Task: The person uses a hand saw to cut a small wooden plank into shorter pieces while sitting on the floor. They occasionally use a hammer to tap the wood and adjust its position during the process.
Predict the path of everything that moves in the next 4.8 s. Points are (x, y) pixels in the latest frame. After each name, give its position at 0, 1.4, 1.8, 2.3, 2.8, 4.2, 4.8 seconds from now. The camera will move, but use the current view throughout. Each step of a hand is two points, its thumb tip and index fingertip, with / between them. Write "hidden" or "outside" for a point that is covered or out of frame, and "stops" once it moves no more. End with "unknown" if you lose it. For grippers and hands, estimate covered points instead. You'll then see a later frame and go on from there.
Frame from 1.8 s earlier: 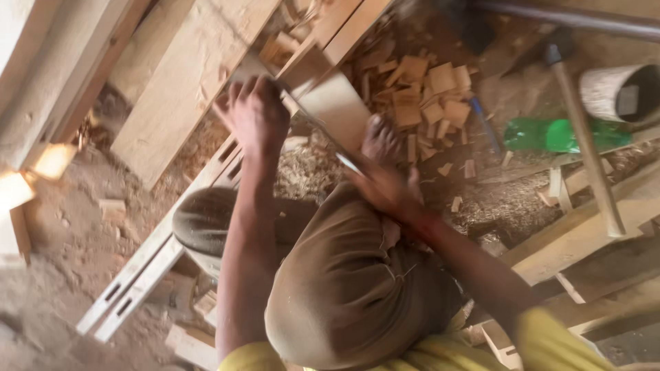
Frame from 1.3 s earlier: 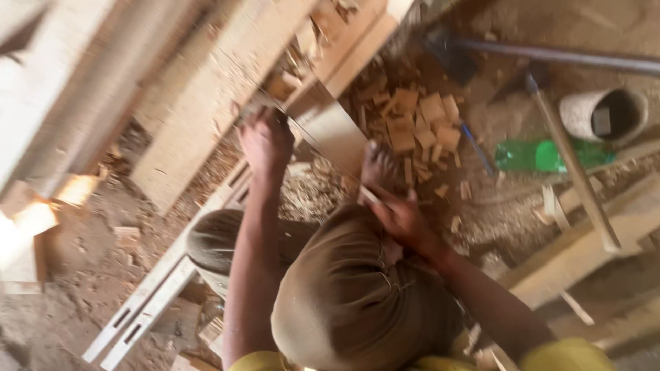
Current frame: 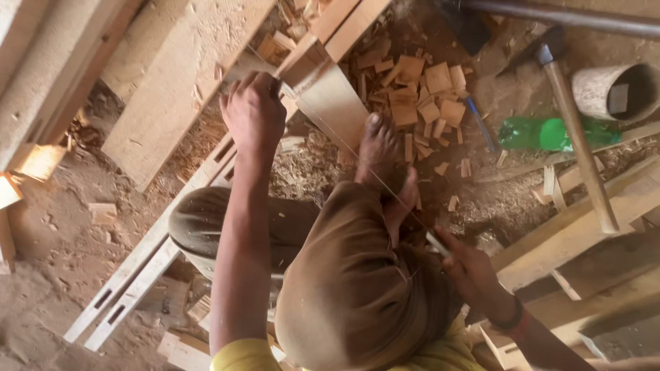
hand saw with white handle: (366, 168) (392, 188) (290, 76) (330, 110) (386, 177) (396, 191) (410, 131)
short wooden plank with tenon ends: (325, 98) (327, 94) (340, 91) (344, 96) (349, 97) (322, 114) (303, 99)
left hand: (271, 82)/(273, 89) (264, 78)/(273, 101) (277, 70)/(284, 88) (281, 79)/(286, 88) (293, 72)/(295, 86) (314, 145)/(305, 128) (299, 107)/(289, 99)
right hand: (445, 255)/(439, 227) (461, 260)/(455, 234) (346, 145)/(348, 137) (393, 175)/(386, 151) (484, 265)/(471, 231) (492, 263)/(483, 225) (588, 238)/(592, 173)

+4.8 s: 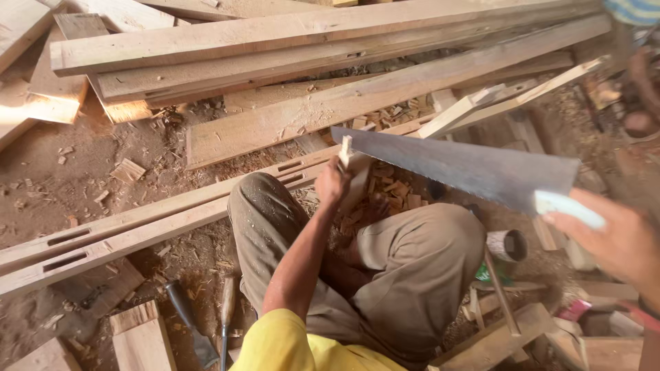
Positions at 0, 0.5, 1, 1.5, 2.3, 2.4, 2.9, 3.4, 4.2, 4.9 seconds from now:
hand saw with white handle: (480, 175) (445, 179) (413, 214) (367, 187) (328, 129) (340, 152) (336, 135) (361, 172) (341, 141) (574, 248)
short wooden plank with tenon ends: (354, 173) (340, 172) (338, 172) (335, 172) (330, 163) (330, 158) (333, 160) (327, 155) (329, 161) (341, 159)
left hand: (350, 176)/(342, 170) (335, 174)/(329, 158) (344, 174)/(327, 172) (339, 174)/(321, 157) (318, 157)/(316, 162) (316, 156)/(317, 161) (319, 160)/(317, 163) (313, 160)/(314, 159) (328, 161)/(319, 156) (345, 173)/(318, 162)
right hand: (552, 223)/(551, 201) (528, 246)/(524, 197) (488, 311)/(483, 261) (407, 263)/(413, 241) (356, 200)/(363, 180) (374, 218)/(380, 196) (357, 200)/(364, 182) (391, 235)/(395, 216) (360, 201)/(365, 181) outside

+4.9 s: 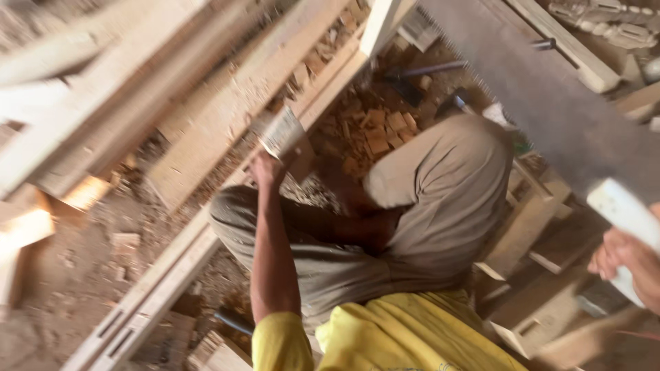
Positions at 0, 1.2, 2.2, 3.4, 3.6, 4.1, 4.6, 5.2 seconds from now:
hand saw with white handle: (552, 108) (360, 106) (317, 123) (298, 103) (289, 96) (315, 114) (339, 136) (356, 147)
short wooden plank with tenon ends: (289, 144) (281, 125) (277, 130) (274, 120) (271, 116) (274, 113) (275, 111) (281, 114)
left hand: (299, 156)/(270, 159) (286, 136)/(269, 113) (277, 130)/(264, 120) (274, 126)/(277, 108) (270, 126)/(279, 106) (278, 118)/(275, 107) (278, 114)/(274, 107) (276, 111)/(274, 108)
right hand: (613, 241)/(618, 261) (416, 173)/(415, 159) (378, 171)/(376, 155) (348, 152)/(345, 132) (336, 145)/(334, 126) (372, 165)/(368, 148) (399, 187)/(392, 166) (414, 198)/(406, 172)

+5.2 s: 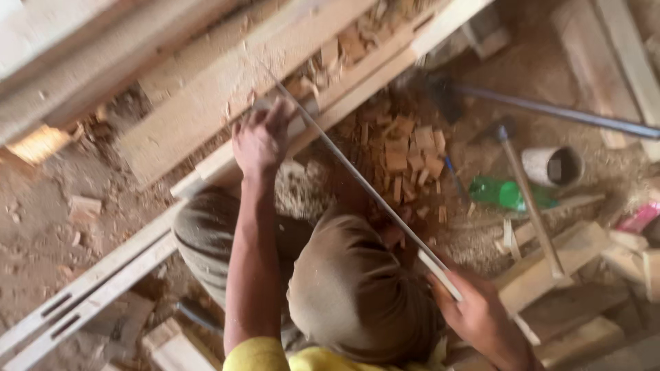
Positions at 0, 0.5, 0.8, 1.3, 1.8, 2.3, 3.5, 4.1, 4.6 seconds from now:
hand saw with white handle: (366, 189) (330, 137) (344, 153) (377, 190) (392, 187) (370, 144) (351, 144) (385, 184) (375, 186)
short wooden plank with tenon ends: (287, 115) (292, 115) (303, 111) (305, 122) (302, 127) (294, 122) (295, 123) (300, 126) (301, 125)
left hand: (281, 113)/(280, 106) (278, 110)/(273, 104) (288, 117)/(282, 103) (279, 126)/(279, 139) (275, 126)/(268, 123) (267, 116)/(267, 135) (273, 121)/(270, 136) (280, 136)/(276, 133) (280, 127)/(275, 120)
right hand: (422, 270)/(420, 238) (367, 202)/(367, 173) (404, 241)/(400, 208) (455, 293)/(448, 258) (435, 268)/(429, 231) (392, 213)/(390, 171) (376, 216)/(369, 175) (433, 270)/(425, 237) (427, 271)/(417, 243)

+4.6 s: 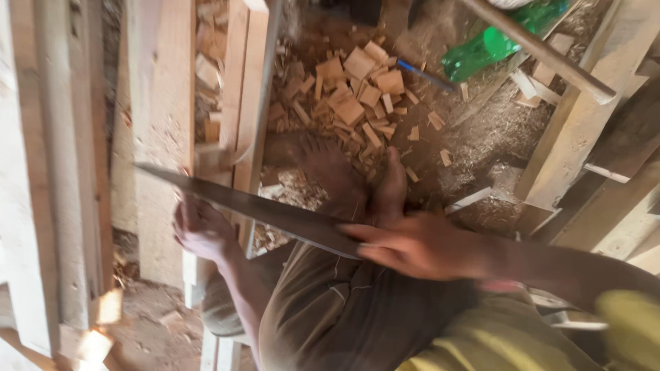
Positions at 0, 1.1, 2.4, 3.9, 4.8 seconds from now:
hand saw with white handle: (273, 214) (295, 159) (242, 188) (175, 215) (272, 201)
short wooden plank with tenon ends: (211, 170) (232, 170) (183, 172) (179, 178) (172, 174)
left hand: (192, 192)/(186, 186) (256, 210)/(202, 166) (195, 184)/(169, 182) (184, 185)/(161, 180) (182, 184)/(160, 179)
right hand: (372, 258)/(353, 233) (406, 217)/(391, 196) (350, 215)/(335, 202) (259, 243)/(248, 225) (374, 247)/(364, 233)

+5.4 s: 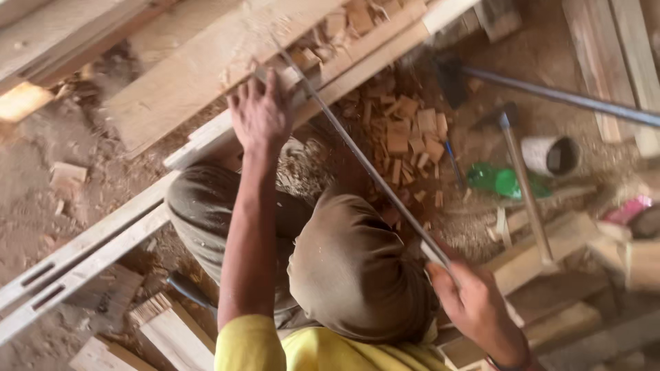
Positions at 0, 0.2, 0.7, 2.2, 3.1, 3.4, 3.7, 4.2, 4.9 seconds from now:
hand saw with white handle: (366, 167) (341, 126) (381, 177) (387, 131) (384, 86) (423, 55) (452, 47) (412, 54) (411, 66)
short wooden plank with tenon ends: (287, 80) (289, 81) (298, 78) (308, 95) (317, 96) (299, 94) (269, 26) (288, 84) (306, 81)
left hand: (291, 87)/(268, 70) (292, 86)/(270, 66) (295, 83)/(270, 61) (290, 95)/(276, 89) (311, 107)/(287, 88) (295, 115)/(284, 95) (275, 51)/(235, 29) (262, 107)/(255, 116) (277, 118)/(287, 117)
right hand: (431, 259)/(428, 230) (398, 215)/(395, 196) (441, 270)/(443, 229) (417, 216)/(421, 178) (396, 152)/(401, 115) (444, 165)/(451, 141) (462, 153)/(467, 137) (435, 143)/(451, 126) (434, 135)/(450, 119)

